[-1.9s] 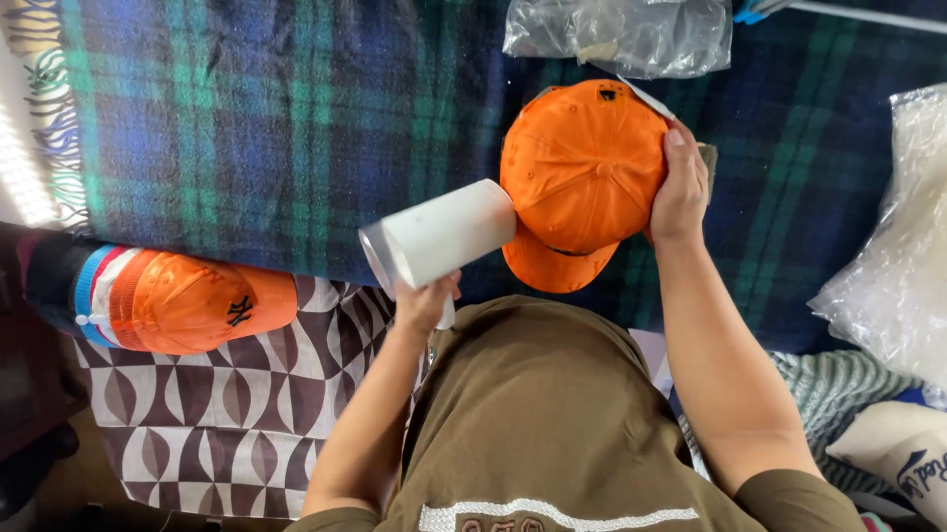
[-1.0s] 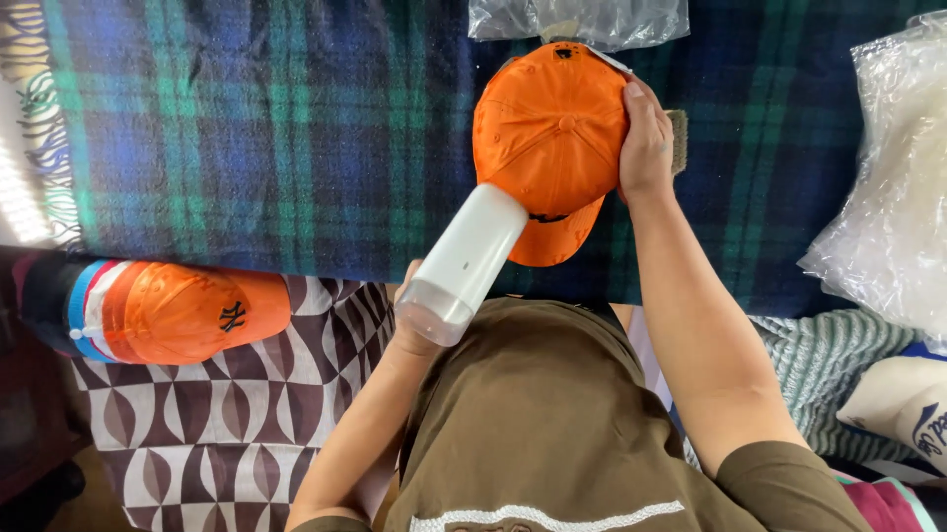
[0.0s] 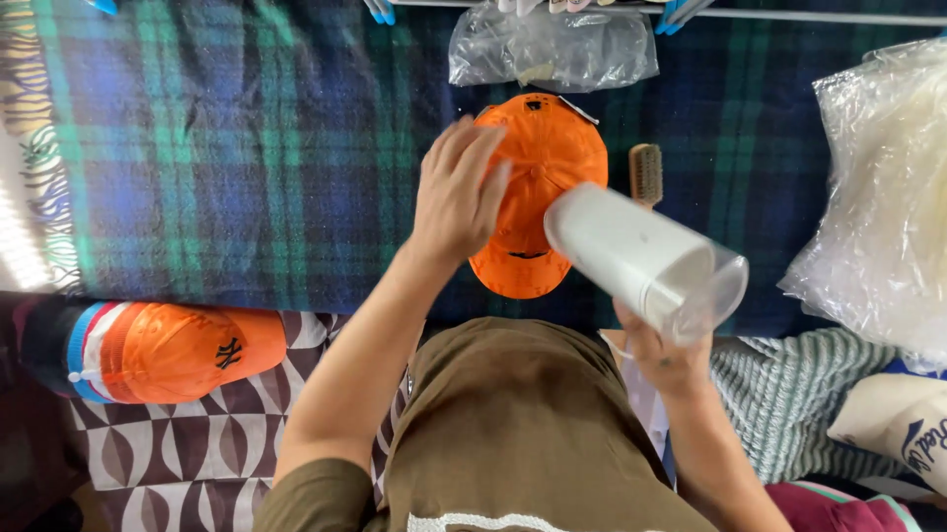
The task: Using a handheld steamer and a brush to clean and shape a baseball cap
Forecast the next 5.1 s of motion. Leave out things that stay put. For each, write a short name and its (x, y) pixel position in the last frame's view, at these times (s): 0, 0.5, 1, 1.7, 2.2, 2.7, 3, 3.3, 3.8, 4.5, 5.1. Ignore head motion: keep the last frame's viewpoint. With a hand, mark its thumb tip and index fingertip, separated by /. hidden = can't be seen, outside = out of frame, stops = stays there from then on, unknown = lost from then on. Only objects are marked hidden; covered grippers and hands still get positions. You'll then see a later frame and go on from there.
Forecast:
white handheld steamer: (642, 263) (662, 194) (751, 250) (326, 135) (376, 149) (371, 156) (358, 161) stops
orange baseball cap: (539, 189) (539, 189) (539, 189) (539, 189) (539, 189) (539, 189) (539, 189) (528, 188) (528, 188) (551, 232) (544, 288)
left hand: (500, 169)/(498, 133) (533, 94)/(544, 84) (504, 201)/(521, 188) (343, 196)/(325, 187) (395, 194)/(372, 185) (377, 209)/(353, 187) (420, 198)/(401, 179) (448, 182)/(455, 179) (454, 185)/(456, 185) (450, 243)/(420, 163) (455, 270)/(461, 262)
right hand: (630, 310)/(626, 311) (658, 218)/(647, 230) (710, 282)/(689, 270) (473, 301)/(461, 265) (592, 259)/(587, 241) (612, 185)/(607, 177) (614, 178)/(598, 173) (611, 169)/(594, 169) (610, 172)/(598, 169) (665, 237)/(669, 150) (661, 250)/(638, 240)

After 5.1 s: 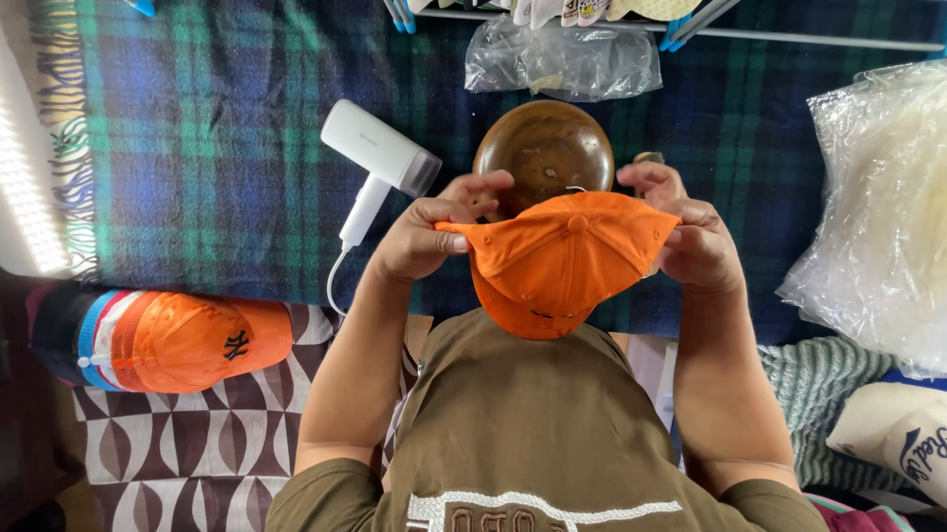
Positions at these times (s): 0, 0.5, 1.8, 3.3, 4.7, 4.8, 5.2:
orange baseball cap: (559, 260) (555, 258) (562, 234) (548, 246) (542, 248) (545, 233) (533, 242)
wooden bristle brush: (648, 160) (648, 160) hidden (666, 113) (697, 152) (677, 148) (650, 114)
left hand: (472, 248)/(478, 243) (457, 210)/(493, 195) (455, 184)/(487, 175) (470, 204)/(543, 188) (465, 172)/(523, 167) (465, 169)/(519, 164) (429, 168)/(465, 166)
right hand: (667, 241)/(645, 231) (683, 215)/(652, 213) (650, 222)/(599, 227) (683, 205)/(672, 169) (686, 199)/(682, 188) (675, 209)/(676, 174) (631, 187)/(653, 153)

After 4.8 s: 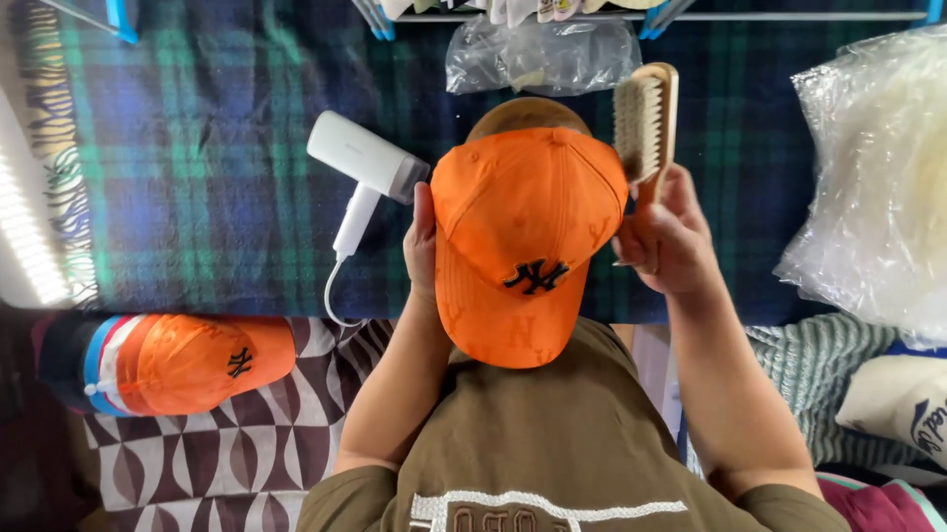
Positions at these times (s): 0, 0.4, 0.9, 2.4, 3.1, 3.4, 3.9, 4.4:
orange baseball cap: (522, 239) (515, 249) (507, 255) (485, 253) (544, 189) (552, 171) (541, 142) (517, 172)
wooden bristle brush: (648, 145) (618, 113) (624, 125) (594, 230) (686, 169) (697, 149) (515, 250) (566, 265)
left hand: (441, 182)/(494, 174) (410, 183)/(445, 178) (406, 185)/(440, 182) (415, 185)/(441, 187) (453, 177)/(487, 180) (424, 184)/(498, 174) (446, 167)/(503, 176) (420, 176)/(475, 163)
right hand: (651, 205)/(649, 171) (606, 187)/(625, 152) (622, 180)/(639, 150) (635, 239)/(647, 206) (624, 225)/(641, 198) (633, 207)/(654, 184) (558, 286)/(560, 247) (597, 284)/(603, 253)

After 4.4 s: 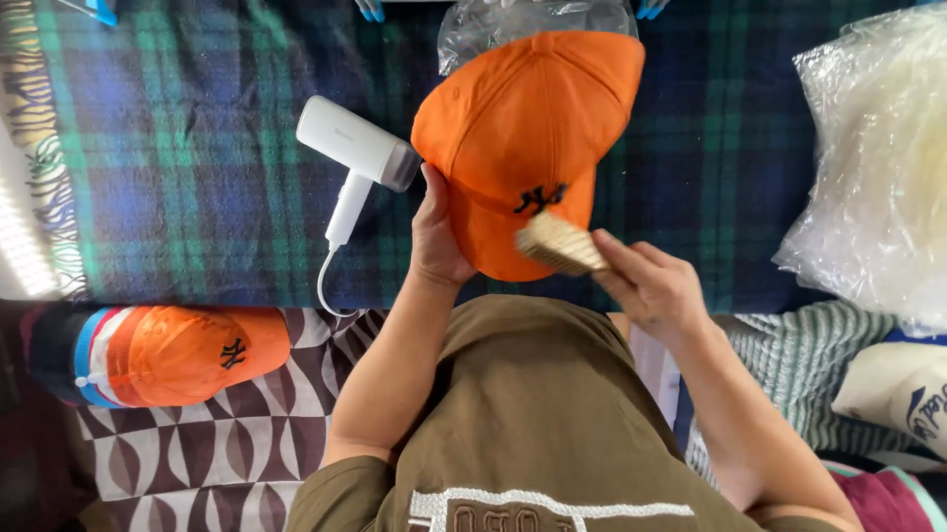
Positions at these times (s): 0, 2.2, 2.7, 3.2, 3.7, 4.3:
orange baseball cap: (524, 148) (606, 235) (596, 248) (583, 241) (556, 235) (618, 252)
wooden bristle brush: (570, 248) (511, 375) (635, 220) (749, 170) (628, 257) (628, 257)
left hand: (422, 149)/(480, 138) (510, 303)/(518, 232) (524, 273)/(521, 220) (501, 280)/(508, 223) (498, 285)/(475, 224) (501, 250)/(470, 194)
right hand: (601, 269)/(608, 237) (559, 366)/(544, 327) (647, 266)/(655, 244) (729, 211)/(736, 205) (645, 266)/(650, 233) (682, 286)/(686, 253)

